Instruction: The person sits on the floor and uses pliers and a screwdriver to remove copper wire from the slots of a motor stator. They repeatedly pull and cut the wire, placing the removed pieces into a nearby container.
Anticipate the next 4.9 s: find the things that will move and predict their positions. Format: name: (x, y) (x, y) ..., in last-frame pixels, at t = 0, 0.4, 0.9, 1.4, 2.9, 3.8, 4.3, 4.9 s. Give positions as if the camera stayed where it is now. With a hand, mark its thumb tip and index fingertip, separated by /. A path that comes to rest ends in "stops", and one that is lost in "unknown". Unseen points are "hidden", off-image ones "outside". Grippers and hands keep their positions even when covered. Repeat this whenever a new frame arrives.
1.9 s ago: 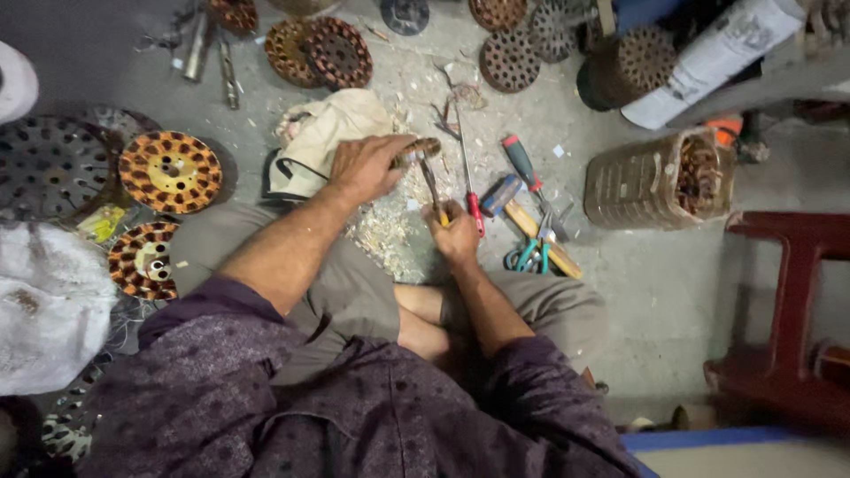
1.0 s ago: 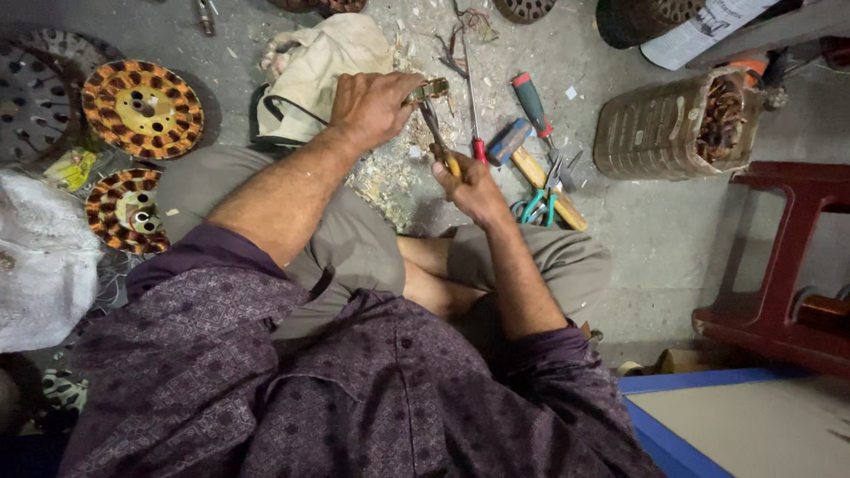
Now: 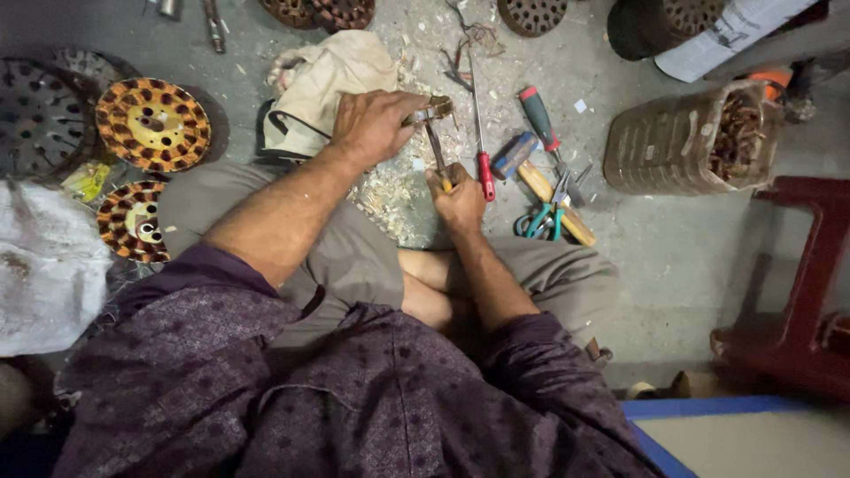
round motor stator with copper windings: (420, 112) (410, 122) (382, 118) (389, 129) (390, 115) (390, 101) (393, 93) (388, 100)
yellow-handled cutting pliers: (440, 162) (444, 174) (410, 174) (413, 179) (418, 173) (415, 158) (422, 147) (415, 160)
left hand: (411, 128)/(422, 97) (400, 137)/(411, 109) (373, 134)/(382, 108) (378, 144)/(392, 115) (377, 130)/(391, 103) (382, 122)/(399, 96) (381, 110)/(396, 78) (378, 115)/(390, 89)
right hand: (420, 165)/(440, 172) (427, 185)/(432, 201) (396, 199)/(397, 177) (394, 189)/(416, 173) (404, 193)/(402, 178) (393, 169)/(410, 166) (402, 149)/(428, 155) (402, 183)/(402, 159)

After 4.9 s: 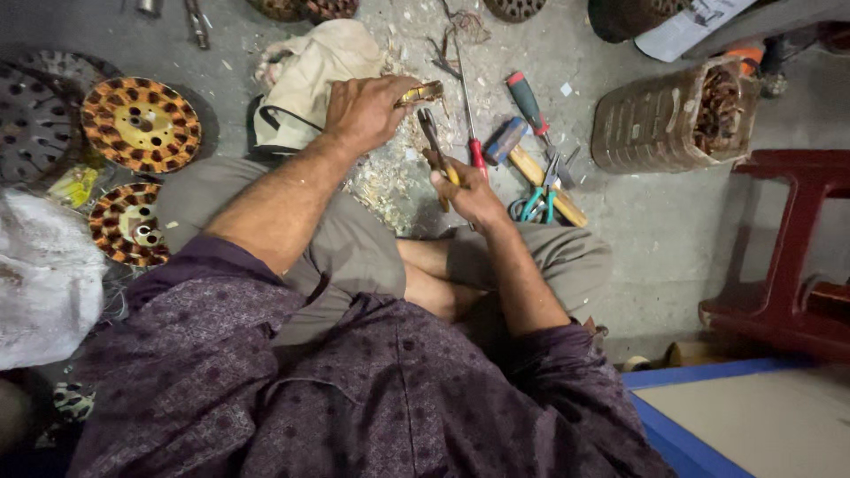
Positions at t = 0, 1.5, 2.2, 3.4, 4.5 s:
yellow-handled cutting pliers: (440, 153) (442, 142) (441, 150) (444, 144) (426, 182)
left hand: (404, 109)/(415, 84) (404, 106)/(416, 78) (405, 116)/(418, 86) (415, 112)/(429, 76) (423, 78)/(412, 51)
right hand: (429, 175)/(426, 152) (426, 146)/(448, 159) (432, 172)/(429, 155) (428, 152)/(444, 154) (422, 201)/(429, 182)

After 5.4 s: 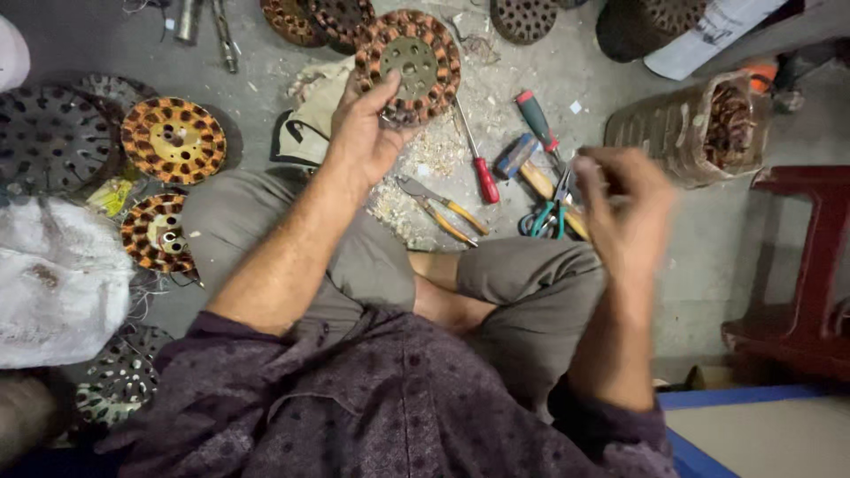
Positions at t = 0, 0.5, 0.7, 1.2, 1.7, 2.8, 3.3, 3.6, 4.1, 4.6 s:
round motor stator with copper windings: (408, 66) (357, 84) (344, 85) (348, 88) (365, 93) (371, 91) (382, 94) (384, 97) (354, 78) (396, 73)
teal-handled long-nose pliers: (554, 208) (550, 196) (550, 194) (486, 203) (422, 149) (423, 153) (431, 154) (425, 161) (525, 157) (468, 158)
left hand: (392, 77)/(383, 54) (337, 47)/(377, 48) (342, 58)/(383, 53) (342, 51)/(411, 38) (355, 55)/(415, 43) (363, 59)/(405, 37) (365, 59)/(416, 52) (380, 66)/(420, 52) (344, 48)/(390, 29) (365, 45)/(372, 56)
right hand: (585, 173)/(591, 166) (527, 201)/(576, 179) (529, 200)/(568, 178) (476, 201)/(500, 202) (429, 178)/(431, 151) (430, 185)/(436, 158) (423, 179)/(448, 176) (422, 171)/(419, 200) (522, 154)/(503, 174) (455, 170)/(463, 163)

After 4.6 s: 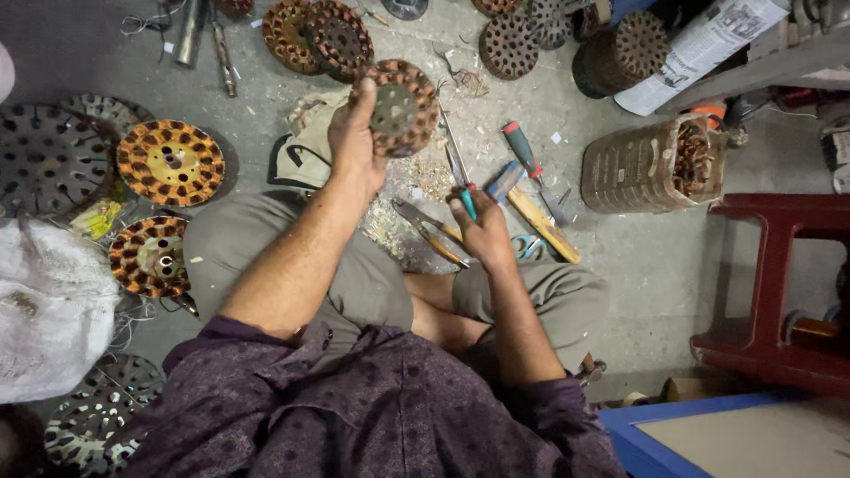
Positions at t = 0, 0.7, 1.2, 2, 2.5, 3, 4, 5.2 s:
round motor stator with copper windings: (396, 109) (413, 107) (423, 109) (437, 124) (449, 125) (430, 116) (440, 128) (418, 116)
teal-handled long-nose pliers: (464, 190) (474, 198) (474, 200) (454, 214) (451, 204) (473, 216) (453, 234) (424, 231)
left hand: (369, 83)/(373, 92) (414, 110)/(389, 85) (425, 118)/(398, 82) (442, 131)/(424, 92) (445, 135)/(439, 104) (436, 124)/(418, 93) (444, 135)/(434, 105) (422, 116)/(413, 95)
right hand: (450, 200)/(456, 194) (462, 213)/(460, 204) (464, 214)/(463, 204) (472, 211)/(456, 243) (470, 204)/(451, 244) (459, 226)/(452, 220) (473, 247)/(441, 257) (420, 240)/(408, 247)

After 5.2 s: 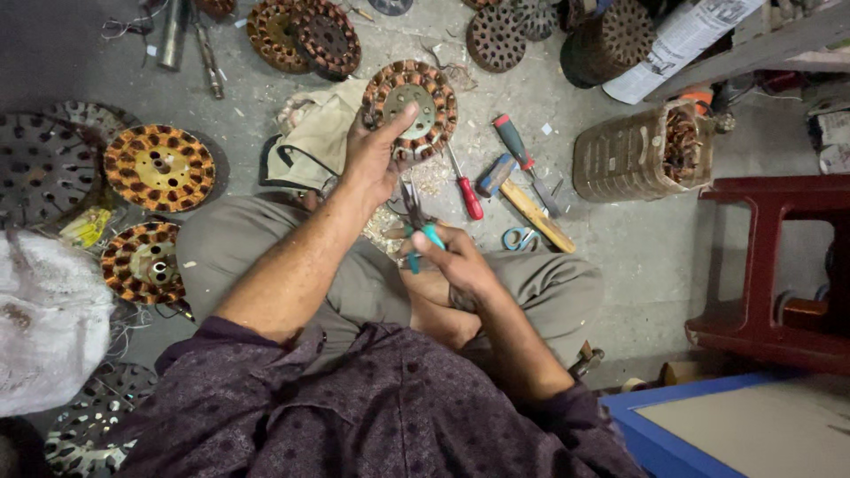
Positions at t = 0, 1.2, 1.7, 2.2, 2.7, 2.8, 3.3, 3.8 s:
round motor stator with copper windings: (409, 112) (432, 126) (431, 122) (431, 124) (427, 109) (412, 111) (413, 109) (437, 136)
teal-handled long-nose pliers: (420, 227) (463, 210) (451, 234) (440, 218) (418, 205) (407, 212) (465, 201) (456, 233)
left hand: (414, 112)/(403, 91) (436, 132)/(426, 94) (431, 126)/(424, 95) (432, 130)/(424, 96) (414, 113)/(414, 95) (408, 109)/(405, 94) (414, 111)/(403, 87) (430, 137)/(429, 110)
right hand: (416, 236)/(405, 243) (459, 223)/(456, 249) (470, 249)/(442, 260) (452, 219)/(448, 250) (418, 210)/(406, 228) (407, 224)/(391, 236) (457, 216)/(456, 200) (478, 223)/(470, 259)

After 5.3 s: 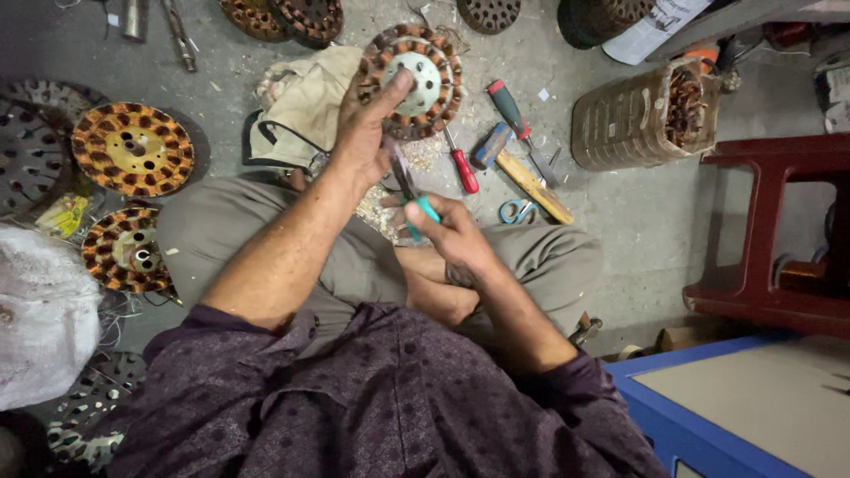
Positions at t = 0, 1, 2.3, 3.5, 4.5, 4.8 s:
round motor stator with copper windings: (410, 81) (420, 96) (419, 81) (420, 90) (427, 98) (429, 100)
teal-handled long-nose pliers: (412, 198) (448, 200) (430, 182) (454, 182) (456, 193) (456, 201)
left hand: (403, 82)/(395, 59) (415, 91)/(412, 64) (405, 82)/(398, 59) (419, 97)/(411, 58) (423, 103)/(415, 66) (426, 101)/(421, 69)
right hand: (412, 209)/(396, 211) (461, 205)/(449, 232) (424, 192)/(421, 212) (458, 190)/(450, 223) (472, 201)/(463, 232) (471, 218)/(451, 234)

